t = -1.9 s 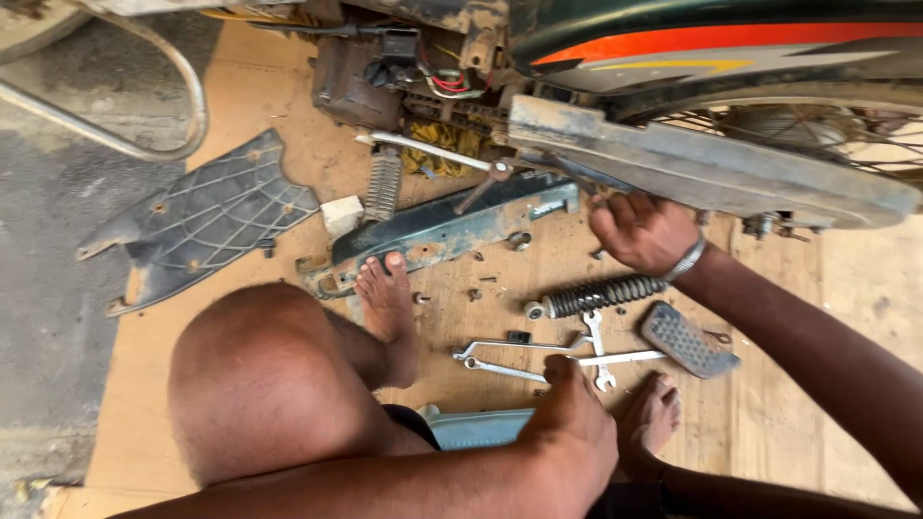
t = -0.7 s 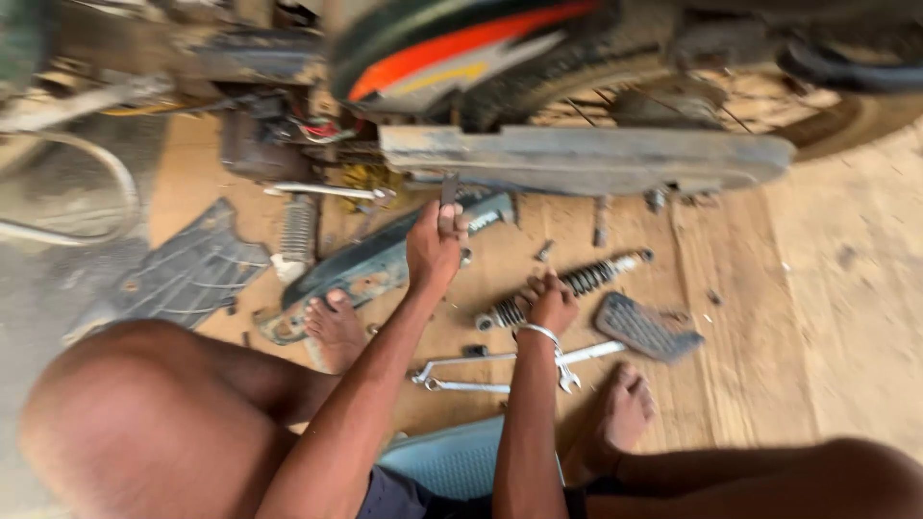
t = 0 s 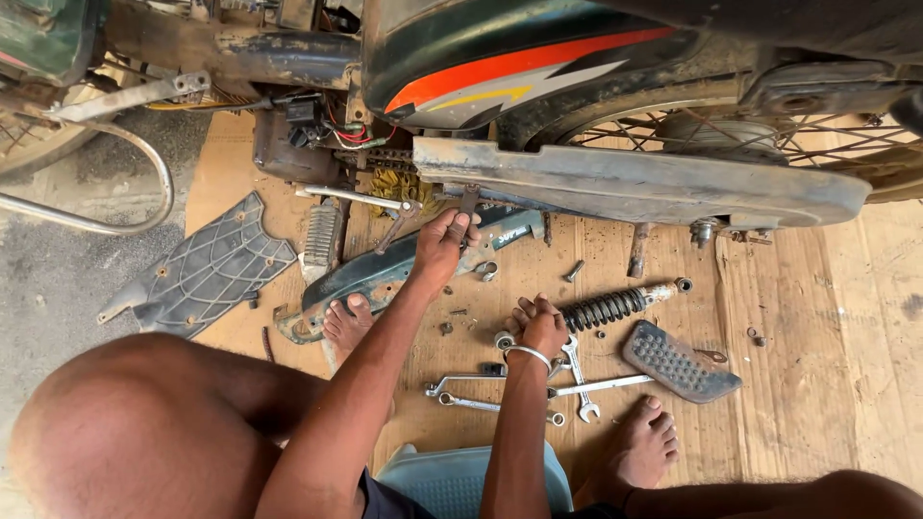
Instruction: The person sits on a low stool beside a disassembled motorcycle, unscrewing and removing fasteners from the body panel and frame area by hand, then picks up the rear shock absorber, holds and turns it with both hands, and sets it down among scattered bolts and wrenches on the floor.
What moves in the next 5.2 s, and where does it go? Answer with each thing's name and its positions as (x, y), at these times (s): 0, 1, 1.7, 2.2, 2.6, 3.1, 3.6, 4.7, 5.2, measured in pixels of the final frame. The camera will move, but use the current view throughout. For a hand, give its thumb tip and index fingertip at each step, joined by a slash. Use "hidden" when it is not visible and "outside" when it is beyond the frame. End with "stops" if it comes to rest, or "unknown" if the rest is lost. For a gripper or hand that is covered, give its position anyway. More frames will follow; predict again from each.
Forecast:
flat dark metal spanner: (467, 211) hidden hidden hidden hidden (445, 239) (561, 296) (762, 245) (767, 238)
left hand: (467, 216)/(479, 223) (439, 206)/(431, 201) (419, 192)/(412, 184) (423, 191)/(391, 178) (438, 188)/(396, 170) (455, 228)/(454, 235) (560, 310)/(569, 303) (536, 344)/(529, 307) (527, 345)/(531, 310)
right hand: (543, 296)/(539, 299) (553, 308)/(547, 308) (571, 317)/(568, 315) (578, 319)/(576, 316) (586, 319)/(579, 321) (570, 304)/(561, 303) (555, 307)/(552, 305) (748, 243)/(800, 261) (744, 244)/(820, 260)

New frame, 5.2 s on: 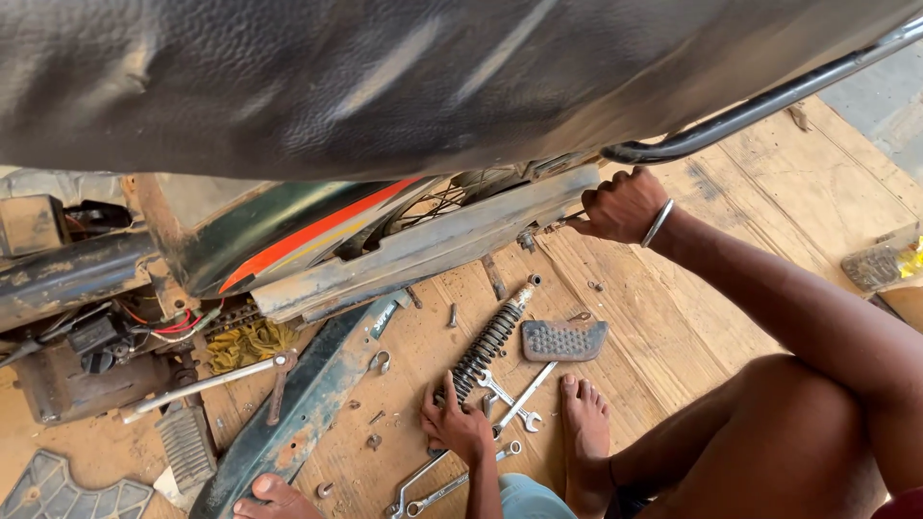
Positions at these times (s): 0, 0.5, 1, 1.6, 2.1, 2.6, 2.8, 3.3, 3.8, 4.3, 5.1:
flat dark metal spanner: (583, 215) (577, 221) (576, 225) (583, 223) (595, 221) (584, 219) (609, 205) (611, 201) (604, 206) (589, 214) (610, 204)
right hand: (572, 227)/(623, 213) (585, 220)/(608, 211) (585, 222)/(610, 213) (578, 233)/(605, 229) (596, 233)/(602, 219) (581, 228)/(588, 216) (587, 223)/(592, 207) (588, 220)/(599, 211) stops

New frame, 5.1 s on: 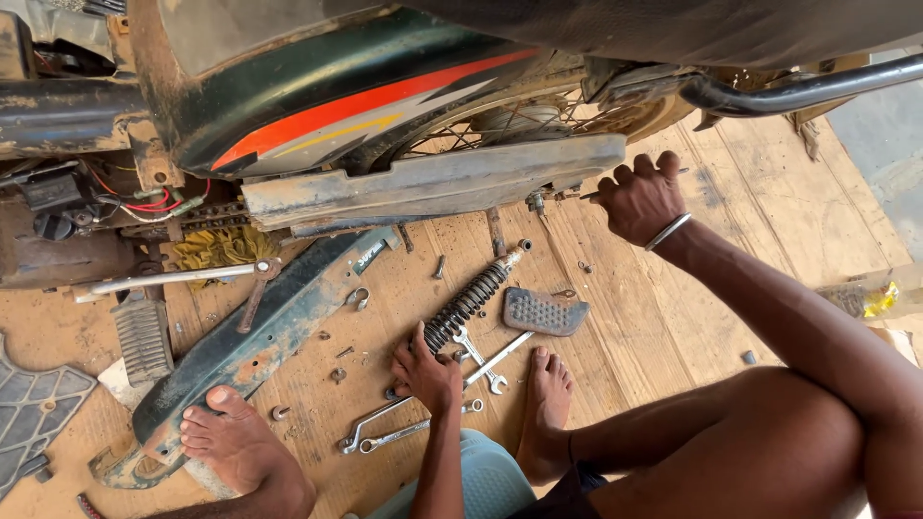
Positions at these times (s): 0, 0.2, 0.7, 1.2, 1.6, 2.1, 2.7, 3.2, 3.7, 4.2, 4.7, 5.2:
flat dark metal spanner: (629, 186) (635, 184) (633, 178) (636, 182) (616, 190) (627, 186) (644, 179) (628, 186) (638, 188) (607, 194) (619, 182) (617, 183)
right hand: (599, 199)/(611, 195) (609, 203)/(609, 195) (609, 193)/(621, 192) (615, 194)/(628, 195) (607, 192)/(613, 196) (612, 196)/(619, 192) (611, 192)/(623, 179) (606, 195)/(622, 196) (617, 194)/(630, 196) (598, 198)/(604, 202) (612, 195)/(619, 182) (616, 190)/(616, 178)

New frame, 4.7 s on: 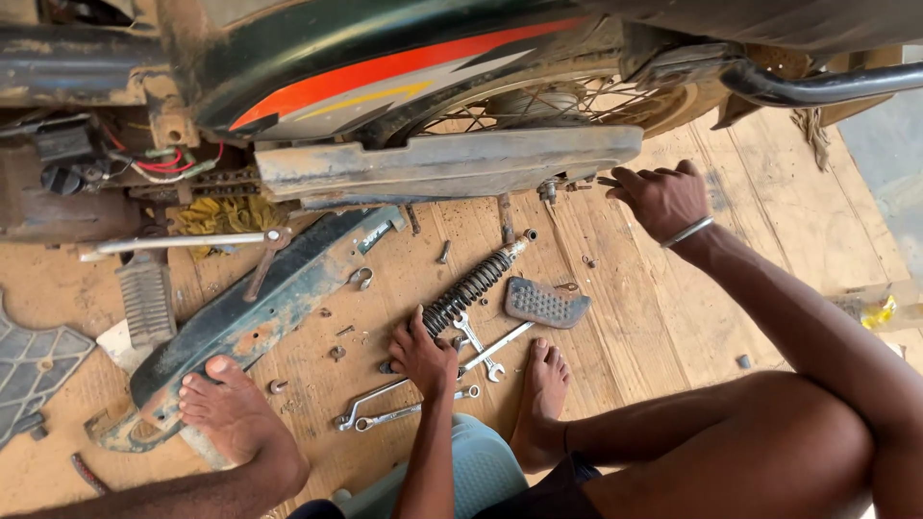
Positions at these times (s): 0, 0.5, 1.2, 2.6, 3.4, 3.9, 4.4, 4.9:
flat dark metal spanner: (617, 182) (615, 182) (641, 174) (565, 211) (591, 202) (558, 250) (523, 287) (516, 254)
left hand: (439, 343)/(417, 310) (441, 346)/(419, 310) (445, 346)/(421, 311) (446, 339)/(422, 300) (446, 340)/(417, 308) (442, 336)/(414, 307) (420, 321)/(400, 311) (412, 327)/(401, 323)
right hand: (609, 194)/(618, 182) (614, 189)/(615, 178) (606, 186)/(620, 183) (589, 183)/(578, 193) (601, 217)/(601, 190) (567, 258)/(572, 243) (537, 299)/(522, 275) (535, 245)/(528, 243)

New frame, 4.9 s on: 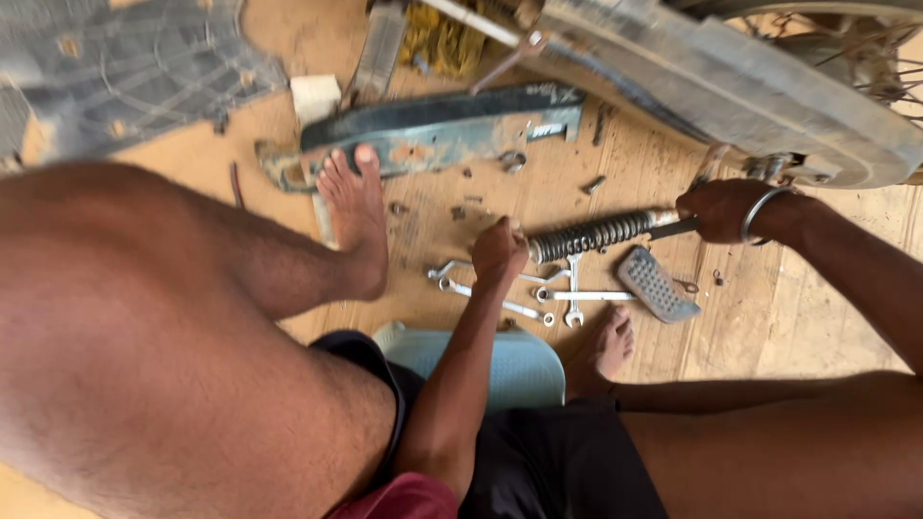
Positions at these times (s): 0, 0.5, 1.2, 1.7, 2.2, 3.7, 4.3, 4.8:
flat dark metal spanner: (674, 228) (579, 194) (550, 164) (535, 146) (555, 152) hidden hidden hidden
left hand: (523, 237)/(515, 228) (558, 195)/(566, 190) (547, 138)/(552, 133) (533, 113)/(536, 111) (550, 124)/(553, 125) (522, 134)/(523, 130) (554, 121)/(560, 117) (545, 123)/(553, 117)
right hand: (701, 229)/(692, 225) (599, 210)/(604, 208) (617, 230)/(620, 200) (652, 306)/(651, 273) (657, 307)/(660, 272) (618, 324)/(616, 273) (607, 334)/(606, 289) (608, 340)/(606, 298)

